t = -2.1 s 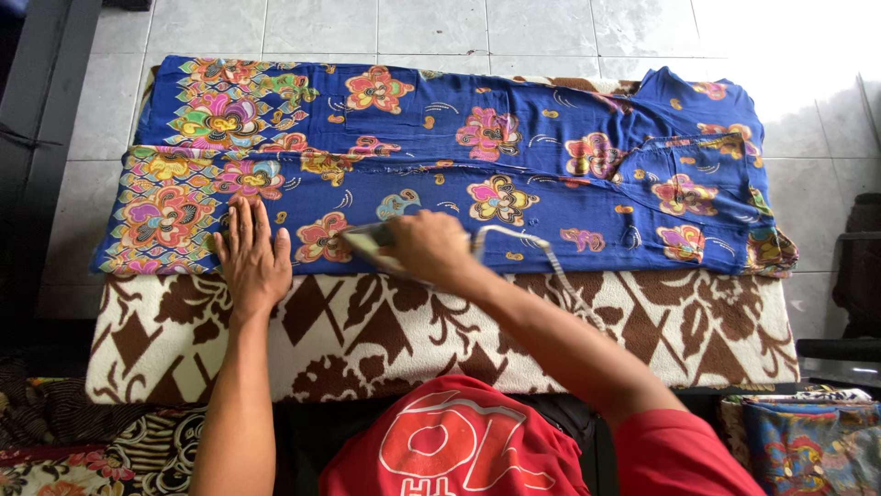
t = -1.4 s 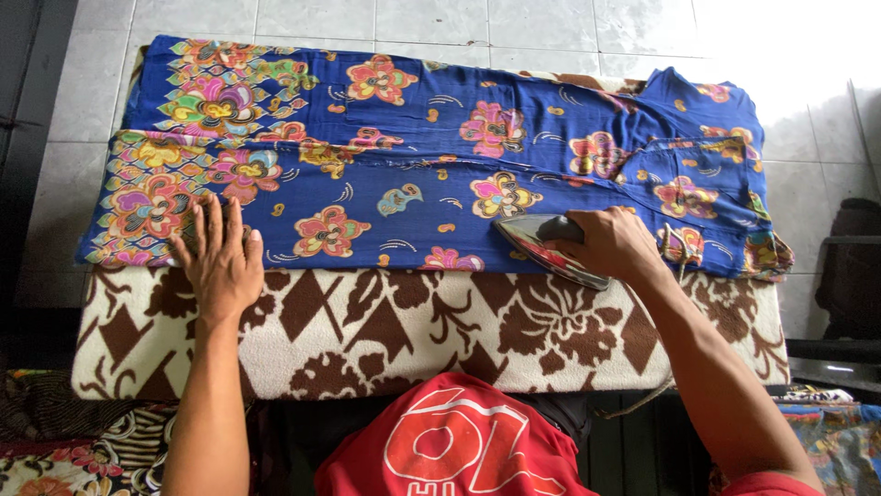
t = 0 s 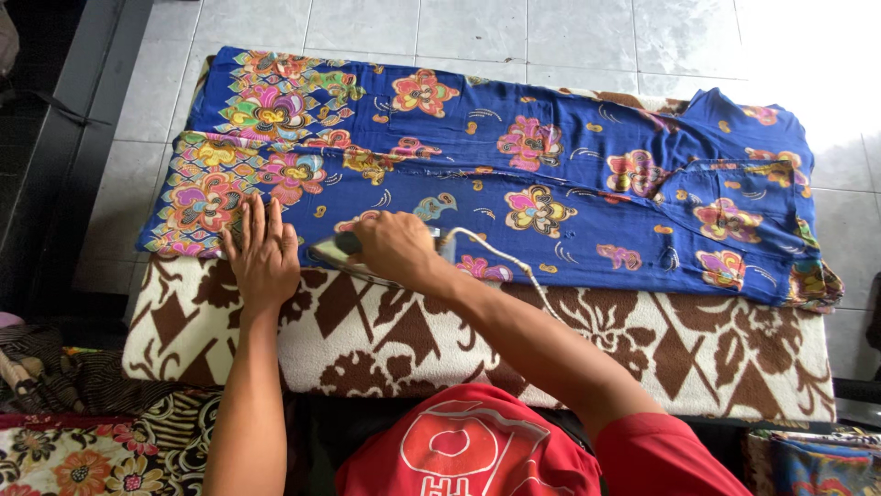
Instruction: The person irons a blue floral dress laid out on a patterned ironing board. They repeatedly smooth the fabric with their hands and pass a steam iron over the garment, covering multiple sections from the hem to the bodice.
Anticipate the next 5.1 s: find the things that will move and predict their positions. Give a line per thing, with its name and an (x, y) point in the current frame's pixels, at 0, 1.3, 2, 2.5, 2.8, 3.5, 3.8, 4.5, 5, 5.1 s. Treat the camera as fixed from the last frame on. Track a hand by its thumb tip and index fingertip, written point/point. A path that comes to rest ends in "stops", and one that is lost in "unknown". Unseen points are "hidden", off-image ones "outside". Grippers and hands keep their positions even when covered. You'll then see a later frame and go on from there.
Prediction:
corded clothes iron: (372, 254) (548, 271) (360, 248) (386, 244) (472, 252) (585, 264) (541, 263) (353, 250) (386, 249) (415, 253)
left hand: (288, 226)/(270, 196) (297, 230)/(270, 198) (287, 229)/(266, 198) (314, 238)/(268, 198) (333, 256)/(268, 196) (324, 242)/(271, 195) (312, 237)/(270, 197) (281, 229)/(265, 199) (288, 232)/(268, 201) (290, 233)/(270, 201)
right hand: (348, 256)/(363, 238) (537, 276)/(562, 262) (335, 249)/(356, 228) (361, 244)/(382, 231) (453, 251)/(479, 237) (574, 263)/(592, 250) (526, 265)/(547, 251) (330, 254)/(352, 232) (371, 243)/(384, 233) (400, 250)/(421, 239)

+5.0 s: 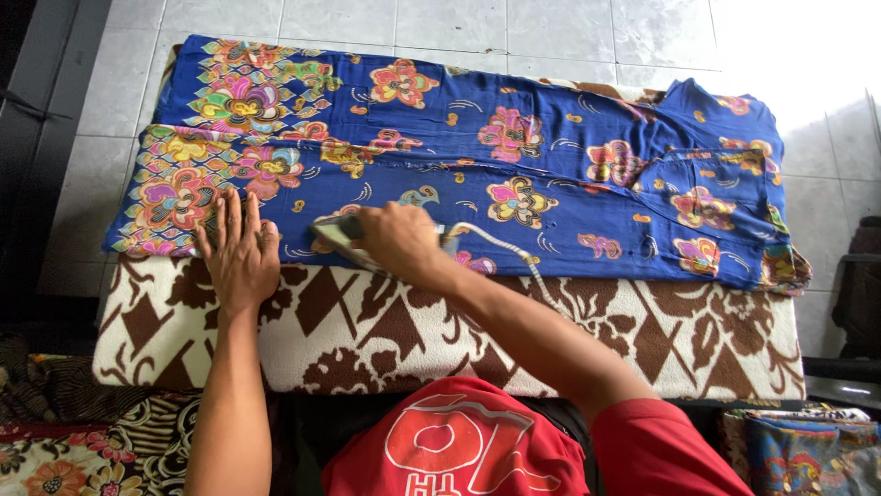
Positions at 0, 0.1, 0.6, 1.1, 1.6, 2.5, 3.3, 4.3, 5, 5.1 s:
corded clothes iron: (372, 238) (402, 242) (552, 258) (569, 257) (431, 251) (386, 244) (594, 264) (352, 248) (434, 255) (462, 257)
right hand: (356, 233)/(370, 223) (385, 239)/(407, 228) (540, 256)/(558, 242) (561, 253)/(576, 243) (415, 251)/(435, 237) (355, 238)/(381, 233) (585, 258)/(605, 250) (338, 245)/(354, 234) (426, 246)/(438, 236) (461, 245)/(474, 241)

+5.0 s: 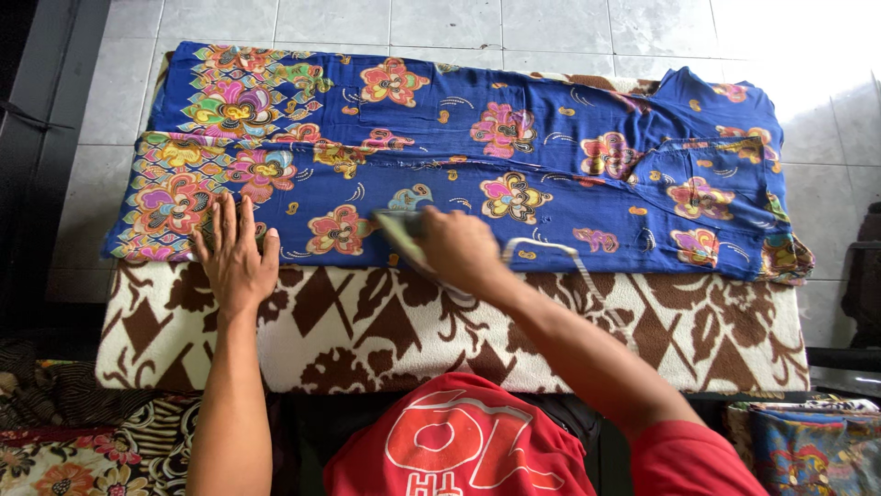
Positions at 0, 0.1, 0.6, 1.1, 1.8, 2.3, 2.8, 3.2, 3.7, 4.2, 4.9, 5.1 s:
corded clothes iron: (427, 245) (456, 247) (580, 252) (525, 251) (321, 242) (349, 248) (504, 249) (581, 255) (493, 251) (335, 250) (405, 212) (462, 216)
right hand: (418, 236)/(431, 226) (454, 235)/(467, 230) (572, 247)/(591, 235) (519, 247)/(532, 238) (315, 237)/(324, 225) (338, 237)/(348, 230) (502, 237)/(517, 234) (574, 247)/(589, 234) (484, 244)/(495, 233) (330, 244)/(337, 228) (392, 200)/(409, 189) (450, 207)/(464, 189)

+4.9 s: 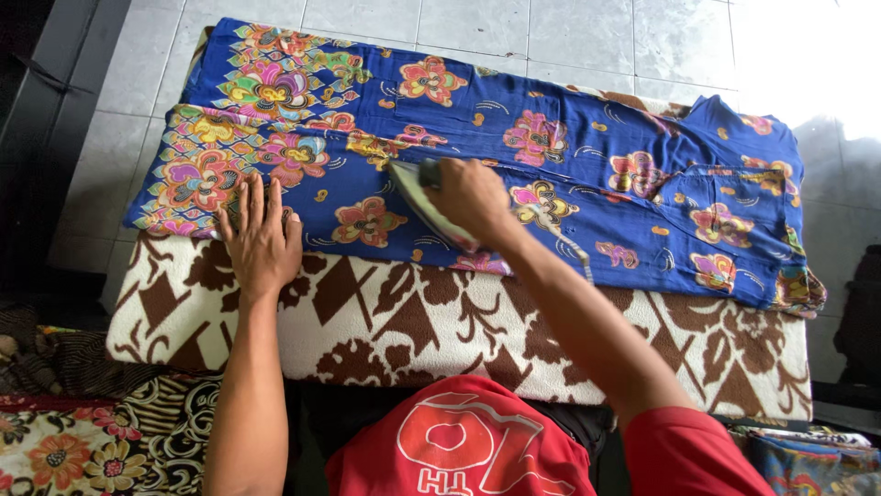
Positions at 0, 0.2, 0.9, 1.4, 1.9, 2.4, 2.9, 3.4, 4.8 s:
corded clothes iron: (438, 203) (494, 212) (593, 228) (475, 218) (384, 179) (458, 180) (555, 203) (588, 213) (415, 181)
right hand: (427, 189)/(443, 180) (484, 201)/(498, 185) (584, 219)/(594, 206) (470, 213)/(484, 200) (378, 161)/(392, 148) (448, 161)/(467, 153) (552, 180)/(566, 176) (579, 195)/(587, 188) (401, 162)/(416, 149)

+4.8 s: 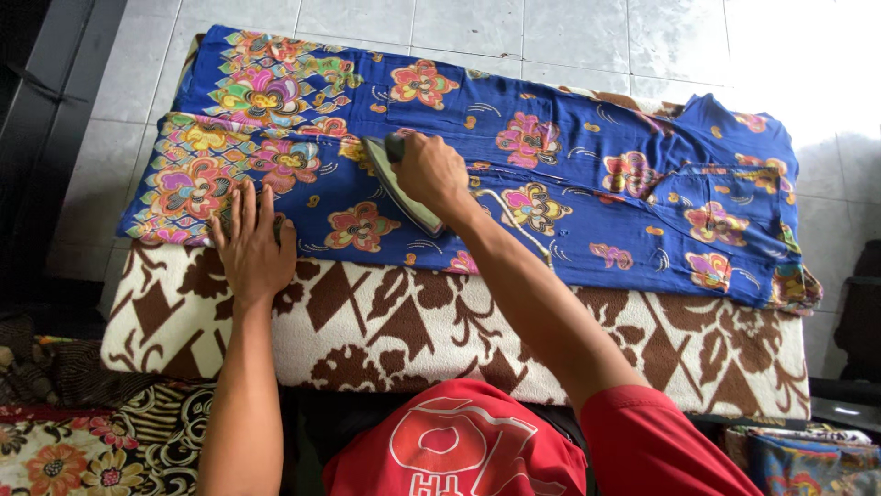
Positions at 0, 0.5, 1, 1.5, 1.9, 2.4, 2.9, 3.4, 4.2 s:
corded clothes iron: (409, 182) (516, 207) (592, 218) (553, 213) (449, 194) (362, 172) (412, 183) (512, 211) (588, 230)
right hand: (394, 163)/(409, 150) (508, 188)/(522, 180) (586, 199)/(606, 197) (547, 195)/(560, 190) (441, 180)/(457, 174) (349, 154)/(367, 145) (399, 163)/(415, 156) (507, 191)/(521, 183) (578, 215)/(600, 213)

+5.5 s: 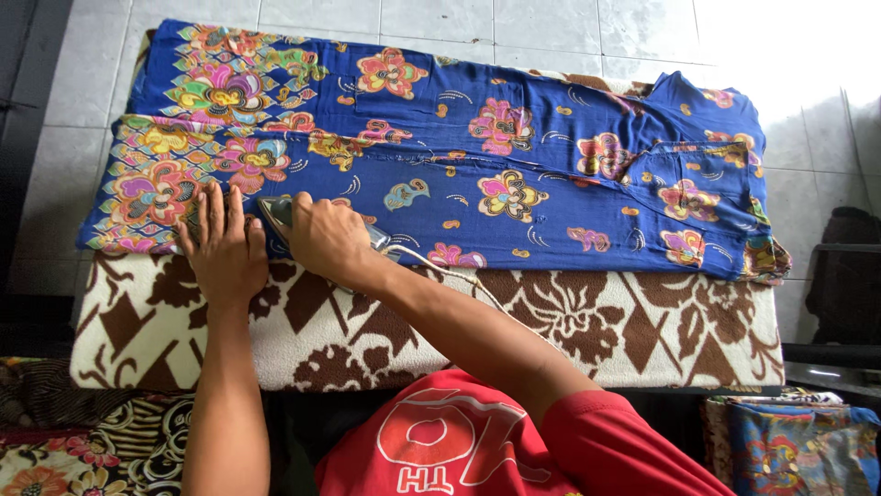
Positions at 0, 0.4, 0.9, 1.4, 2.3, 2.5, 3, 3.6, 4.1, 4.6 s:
corded clothes iron: (314, 229) (397, 235) (534, 237) (616, 246) (602, 219) (647, 238) (671, 255) (571, 242) (608, 229) (668, 248)
left hand: (255, 222)/(232, 186) (267, 224)/(237, 186) (271, 224)/(240, 186) (274, 223)/(245, 186) (516, 234)/(512, 179) (517, 235)/(512, 180) (506, 232)/(496, 184) (496, 231)/(486, 181) stops
right hand: (283, 218)/(310, 216) (367, 214)/(394, 216) (531, 217)/(552, 214) (612, 224)/(629, 222) (604, 200)/(618, 194) (646, 216)/(665, 214) (672, 235)/(682, 229) (561, 223)/(578, 222) (606, 216)/(619, 216) (658, 239)/(675, 215)

